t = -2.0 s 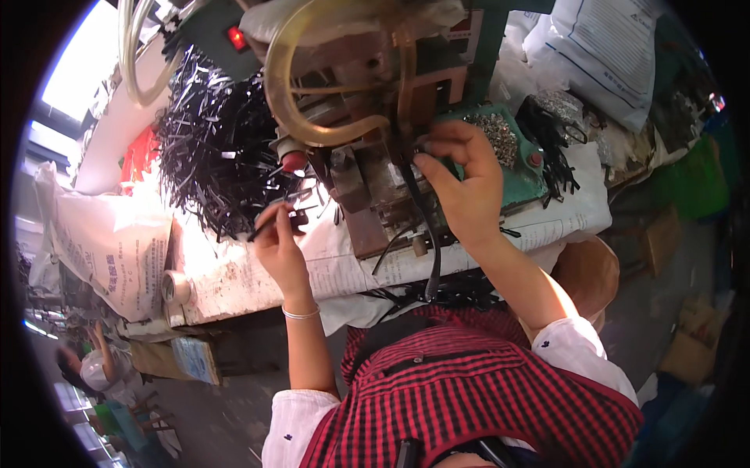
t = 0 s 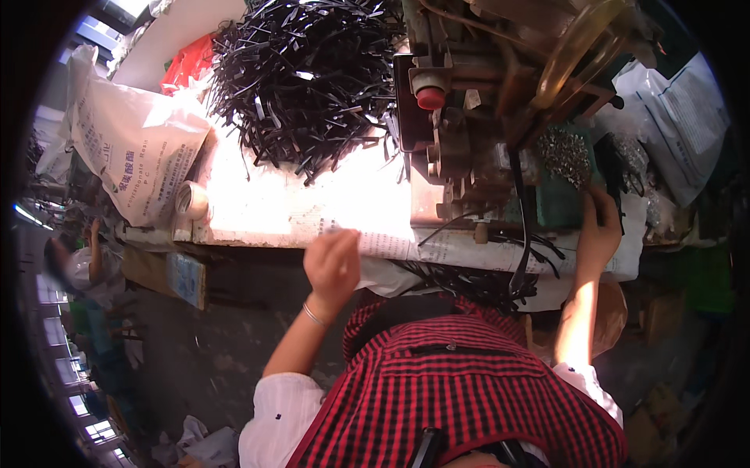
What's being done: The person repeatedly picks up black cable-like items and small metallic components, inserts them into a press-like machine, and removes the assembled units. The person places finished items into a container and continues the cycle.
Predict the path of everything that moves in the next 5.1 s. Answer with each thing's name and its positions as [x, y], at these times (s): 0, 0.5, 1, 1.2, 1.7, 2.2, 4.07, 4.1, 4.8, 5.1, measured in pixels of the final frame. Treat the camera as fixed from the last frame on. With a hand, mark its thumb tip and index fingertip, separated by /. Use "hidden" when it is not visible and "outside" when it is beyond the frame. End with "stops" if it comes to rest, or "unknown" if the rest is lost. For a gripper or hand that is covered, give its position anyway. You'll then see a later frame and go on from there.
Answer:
black plastic eyeglass temple: hidden [358, 136] [367, 217] [489, 231] [493, 217] [491, 226] hidden hidden hidden hidden
left hand: [354, 240]/[359, 230] [352, 141]/[357, 132] [444, 188]/[440, 180] [510, 214]/[520, 212] [506, 210]/[520, 203] [234, 223]/[233, 206] [506, 193]/[514, 196] [507, 190]/[515, 192] [459, 234]/[465, 223] [297, 134]/[296, 125]
right hand: [587, 196]/[589, 188] [526, 144]/[543, 124] [512, 158]/[542, 113] [548, 163]/[555, 128] [555, 181]/[557, 175] [562, 190]/[565, 185] [562, 189]/[558, 169] [567, 186]/[563, 167] [567, 188]/[569, 183] [578, 180]/[581, 169]

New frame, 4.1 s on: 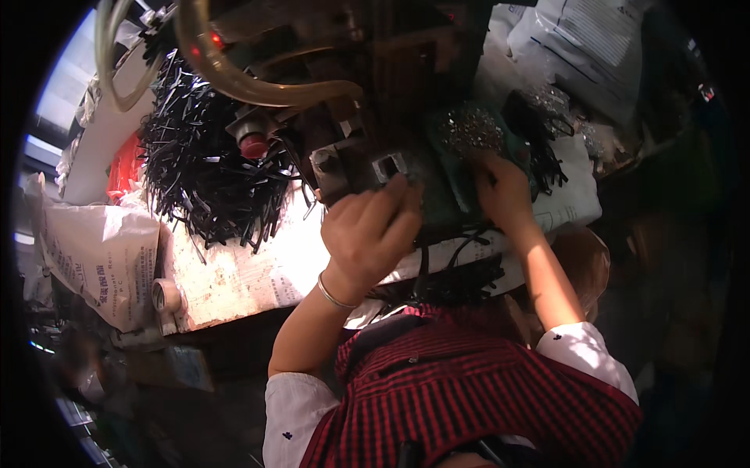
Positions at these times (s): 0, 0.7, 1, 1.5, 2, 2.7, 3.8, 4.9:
black plastic eyeglass temple: hidden hidden hidden [270, 213] [287, 223] [422, 230] [416, 224] [416, 224]
left hand: [405, 199]/[409, 199] [381, 254]/[377, 244] [217, 217]/[212, 211] [267, 209]/[268, 198] [267, 209]/[275, 200] [435, 222]/[423, 214] [242, 199]/[241, 192] [258, 210]/[257, 211]
right hand: [483, 165]/[473, 148] [489, 166]/[489, 159] [495, 153]/[494, 142] [546, 193]/[542, 184] [407, 151]/[416, 119] [452, 138]/[448, 94] [476, 148]/[472, 137] [400, 157]/[413, 124]

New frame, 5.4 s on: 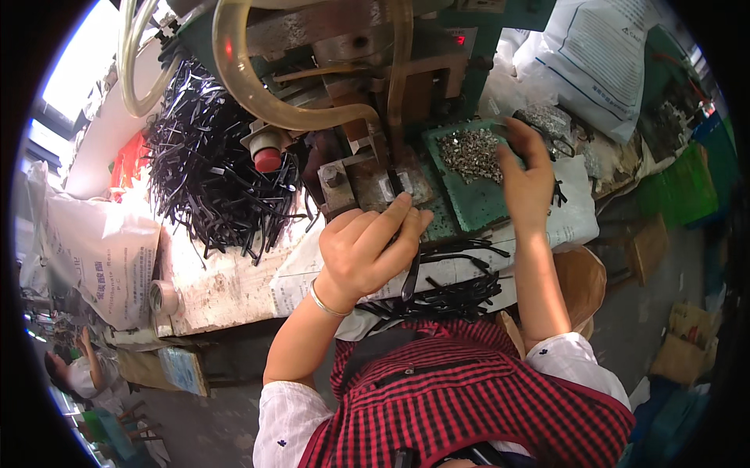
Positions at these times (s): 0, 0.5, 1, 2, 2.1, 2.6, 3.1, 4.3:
black plastic eyeglass temple: hidden hidden hidden [241, 228] [249, 231] [226, 189] [236, 186] [420, 242]
small metal hinge: hidden hidden hidden [464, 174] [425, 159] [387, 172] [393, 170] hidden
left hand: [421, 218]/[413, 221] [428, 226]/[420, 227] [252, 287]/[250, 283] [259, 217]/[260, 216] [260, 223]/[263, 223] [252, 178]/[255, 165] [275, 167]/[270, 154] [423, 231]/[425, 225]
right hand: [495, 150]/[500, 123] [484, 182]/[485, 174] [498, 183]/[495, 173] [472, 176]/[469, 164] [438, 166]/[435, 155] [389, 180]/[401, 146] [392, 178]/[403, 139] [504, 188]/[503, 175]

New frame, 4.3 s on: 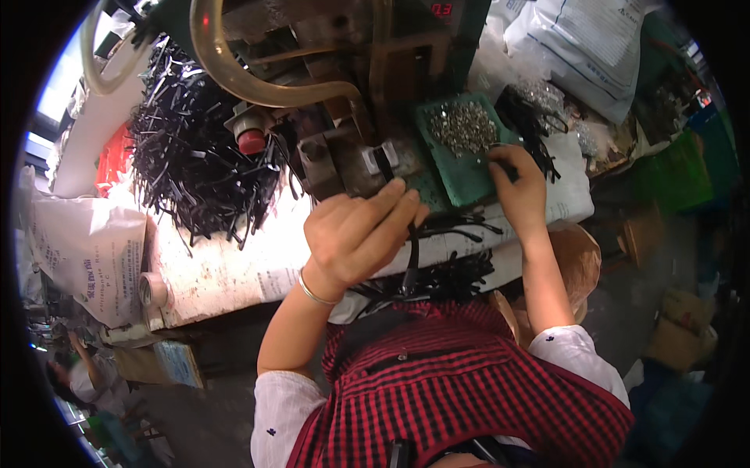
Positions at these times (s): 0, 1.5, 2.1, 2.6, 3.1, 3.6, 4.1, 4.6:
black plastic eyeglass temple: hidden [230, 231] [238, 233] [412, 217] stops
black plastic eyeglass temple: hidden hidden hidden hidden hidden hidden [227, 248] [251, 205]
small metal hinge: hidden [469, 157] [370, 146] hidden hidden hidden hidden hidden
left hand: [411, 207]/[412, 200] [248, 214]/[242, 210] [266, 206]/[251, 203] [417, 209]/[411, 207] [337, 214]/[318, 206] [174, 228]/[163, 230] [219, 244]/[218, 244] [256, 198]/[254, 194]
right hand: [497, 165]/[496, 151] [483, 168]/[475, 156] [383, 151]/[399, 108] [499, 142]/[502, 125] [477, 163]/[479, 160] [467, 151]/[462, 143] [507, 173]/[502, 163] [389, 149]/[406, 112]

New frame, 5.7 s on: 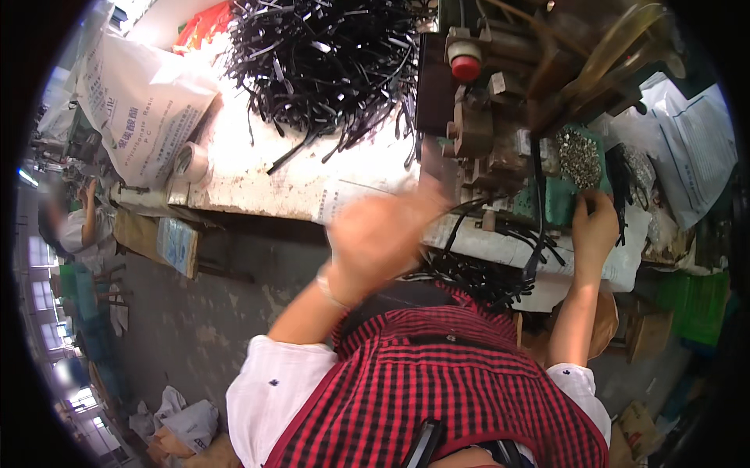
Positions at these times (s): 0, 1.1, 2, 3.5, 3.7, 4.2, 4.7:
black plastic eyeglass temple: hidden [327, 99] [534, 195] [541, 208] [541, 208] [541, 208] hidden
black plastic eyeglass temple: hidden hidden hidden hidden [286, 134] [347, 125] [540, 214]
left hand: [438, 210]/[441, 192] [365, 104]/[363, 104] [519, 189]/[525, 184] [290, 160]/[287, 156] [301, 153]/[299, 148] [355, 120]/[358, 122] [525, 198]/[535, 196]
right hand: [582, 200]/[585, 199] [587, 199]/[590, 190] [547, 167]/[570, 114] [587, 187]/[587, 174] [599, 218]/[600, 209] [536, 140]/[555, 121] [574, 159]/[589, 122]

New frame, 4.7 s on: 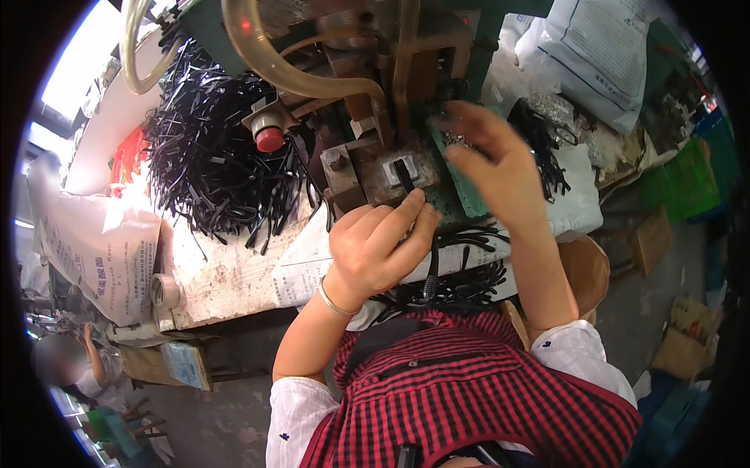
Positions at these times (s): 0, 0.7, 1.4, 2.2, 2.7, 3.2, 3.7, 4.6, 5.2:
black plastic eyeglass temple: hidden hidden [276, 180] [263, 197] [429, 229] [428, 227] [432, 218] [432, 218] hidden
black plastic eyeglass temple: hidden hidden hidden hidden hidden hidden hidden [255, 204] [371, 270]
left hand: [424, 215]/[427, 212] [359, 243]/[354, 231] [281, 183]/[274, 185] [257, 189]/[261, 188] [432, 214]/[426, 209] [430, 213]/[430, 208] [313, 199]/[320, 192] [261, 195]/[261, 195] [383, 223]/[381, 224]
right hand: [458, 154]/[460, 110] [504, 176]/[507, 173] [491, 153]/[489, 144] [415, 158]/[428, 126] [484, 170]/[471, 153] [490, 180]/[494, 173] [490, 170]/[489, 163] [475, 168]/[469, 157] [410, 176]/[420, 125]

